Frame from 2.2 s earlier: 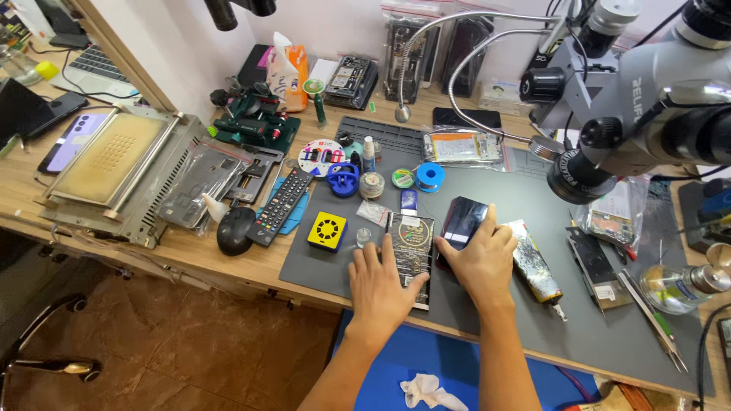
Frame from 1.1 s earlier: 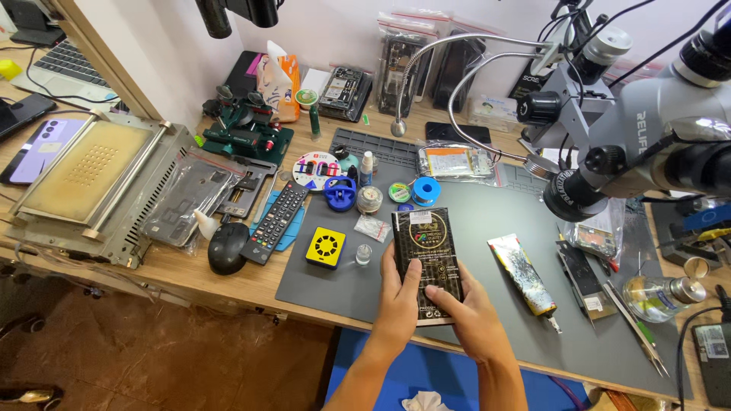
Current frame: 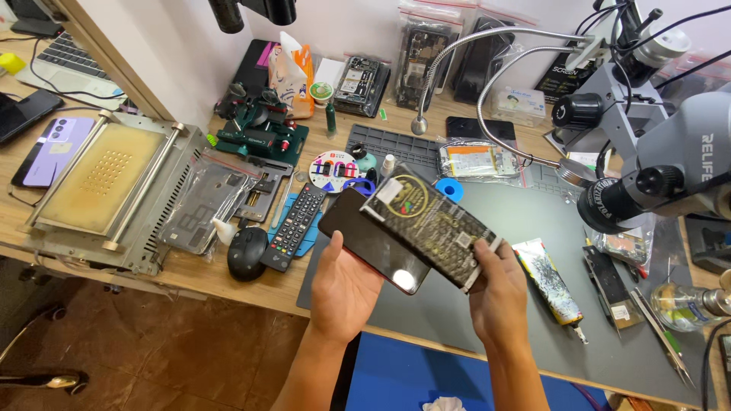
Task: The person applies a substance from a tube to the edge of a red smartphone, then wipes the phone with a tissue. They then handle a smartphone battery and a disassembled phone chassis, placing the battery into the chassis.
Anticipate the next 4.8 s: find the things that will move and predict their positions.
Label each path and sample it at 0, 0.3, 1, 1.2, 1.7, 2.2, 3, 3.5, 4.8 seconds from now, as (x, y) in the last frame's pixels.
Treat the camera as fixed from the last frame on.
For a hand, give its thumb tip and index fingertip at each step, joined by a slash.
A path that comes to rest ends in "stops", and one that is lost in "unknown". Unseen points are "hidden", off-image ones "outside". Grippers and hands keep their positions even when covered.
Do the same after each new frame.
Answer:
black printed screen protector package: (431, 226) (424, 234) (467, 201) (487, 196) (445, 149) (401, 128) (392, 129) stops
silver gooseneck lamp with small head: (419, 124) (419, 124) (419, 124) (419, 124) (415, 84) (411, 65) (407, 97) stops
small blue and white tube: (428, 220) (428, 220) (428, 220) (428, 220) (428, 220) (428, 220) (428, 220) (428, 220) (409, 209)
left hand: (338, 231)/(374, 202) (354, 238)/(378, 206) (398, 171)/(372, 138) (406, 119)/(388, 93) (436, 68)/(439, 72) (428, 50)/(433, 54) (372, 109)/(381, 85) (345, 226)/(350, 208) (358, 270)/(344, 249)
right hand: (482, 244)/(473, 233) (472, 257)/(481, 232) (488, 225)/(508, 211) (505, 213)/(526, 207) (464, 155)/(490, 148) (406, 130)/(428, 130) (510, 154)/(532, 157) (516, 181)/(533, 177) (418, 227)/(420, 207)

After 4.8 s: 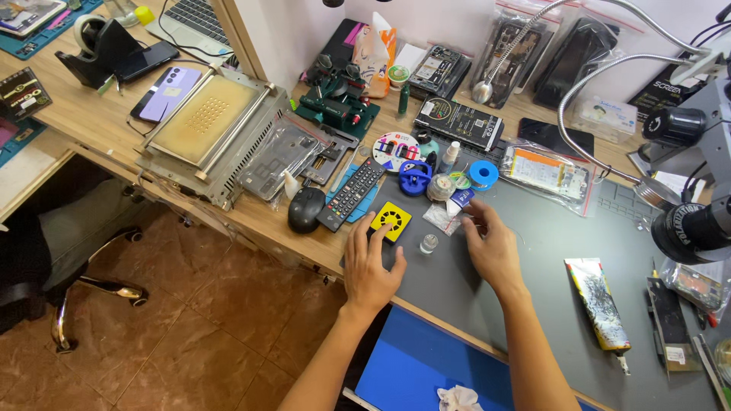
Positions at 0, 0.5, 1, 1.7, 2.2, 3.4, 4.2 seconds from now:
small clear plastic cap: (428, 243) (432, 241) (418, 228) (408, 200) stops
left hand: (398, 248)/(389, 225) (442, 253)/(426, 234) (420, 240)/(410, 224) (436, 241)/(440, 219) (481, 262)/(482, 254) (482, 279)/(482, 282) (479, 265)/(484, 260)
right hand: (465, 221)/(471, 201) (458, 240)/(461, 227) (437, 229)/(445, 213) (471, 266)/(474, 224) (514, 305)/(524, 265) (525, 333)/(534, 291) (559, 344)/(560, 379)

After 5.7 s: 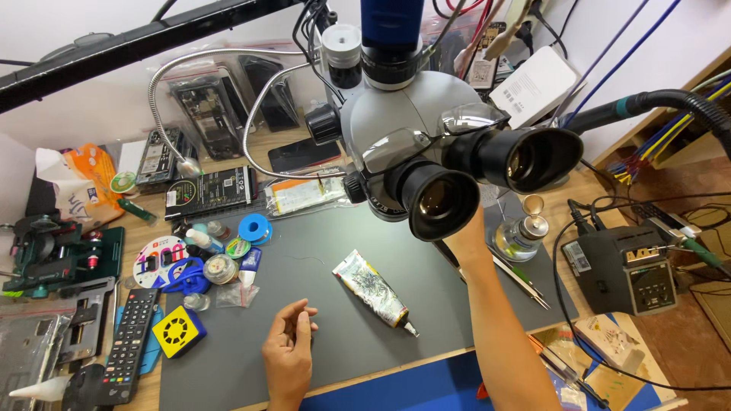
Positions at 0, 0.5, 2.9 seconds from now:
left hand: (302, 317)/(306, 303) (301, 315)/(305, 302) (288, 325)/(292, 318)
right hand: (431, 204)/(441, 181) (446, 204)/(451, 188) (446, 94)/(444, 99)

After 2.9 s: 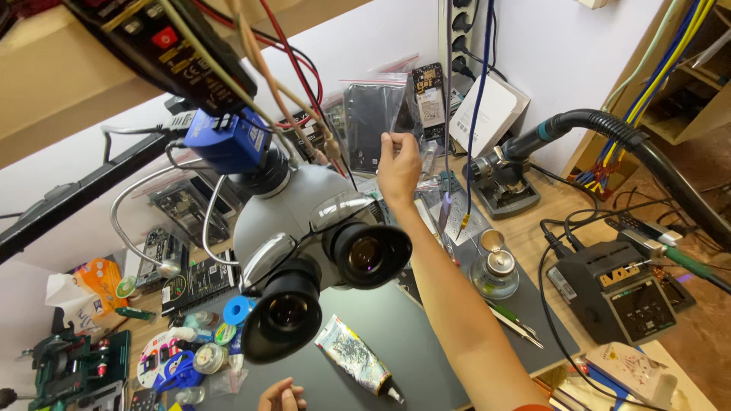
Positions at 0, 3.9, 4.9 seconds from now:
zip bag with black phone back cover: (375, 123) (249, 375) outside
zip bag with blue and black phone parts: hidden (401, 161) (314, 399)
disassembled phone chassis: hidden (400, 163) (313, 399)
left hand: (286, 391)/(290, 382) (239, 393)/(262, 374) outside
right hand: (387, 136)/(388, 140) (400, 185)/(410, 184) outside

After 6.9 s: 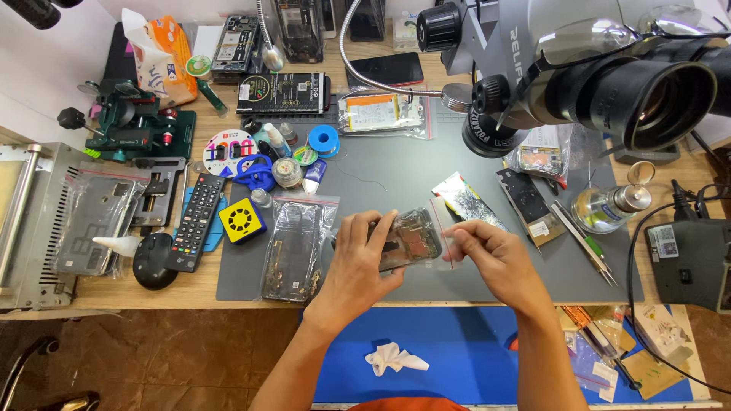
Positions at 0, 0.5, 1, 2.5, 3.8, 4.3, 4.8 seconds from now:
zip bag with blue and black phone parts: (400, 240) (403, 244) (400, 235) (380, 217) stops
disassembled phone chassis: (402, 240) (403, 245) (467, 218) (408, 257) (436, 254) (430, 280) (430, 286)
left hand: (398, 266)/(394, 214) (398, 272)/(398, 215) (390, 262)/(377, 202) (381, 247)/(410, 227) (418, 257)/(418, 227) (428, 271)/(414, 236) (413, 260)/(422, 240)
right hand: (453, 232)/(440, 242) (441, 241)/(435, 245) (524, 216)/(514, 218) (479, 221)/(499, 203) (424, 295)/(451, 242) (458, 246)/(450, 225) (442, 250)/(438, 231)

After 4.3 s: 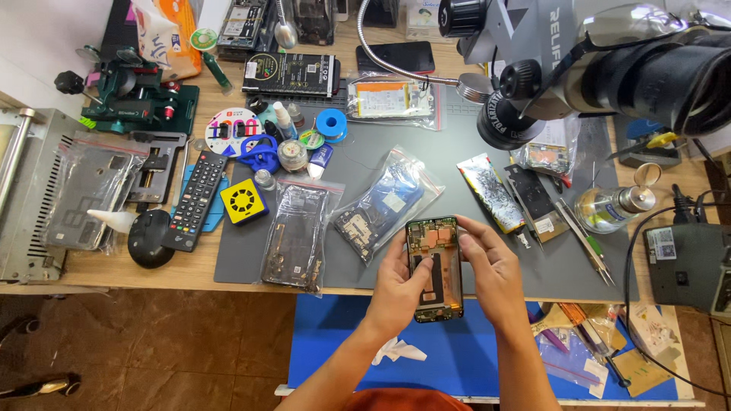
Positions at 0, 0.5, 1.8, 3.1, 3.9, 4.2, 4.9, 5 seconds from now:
disassembled phone chassis: (434, 269) (434, 275) (432, 268) (429, 271) (428, 275) (429, 277) (418, 278) (416, 274)
left hand: (432, 260)/(419, 225) (420, 247)/(428, 229) (408, 240)/(429, 236) (408, 244)/(433, 234) (403, 247)/(425, 232) (405, 248)/(428, 232) (414, 243)/(421, 239) (412, 242)/(416, 235)
right hand: (465, 236)/(457, 216) (449, 240)/(445, 221) (451, 239)/(457, 225) (433, 255)/(439, 226) (437, 263)/(437, 233) (439, 261)/(436, 235) (442, 255)/(436, 222) (462, 236)/(454, 216)

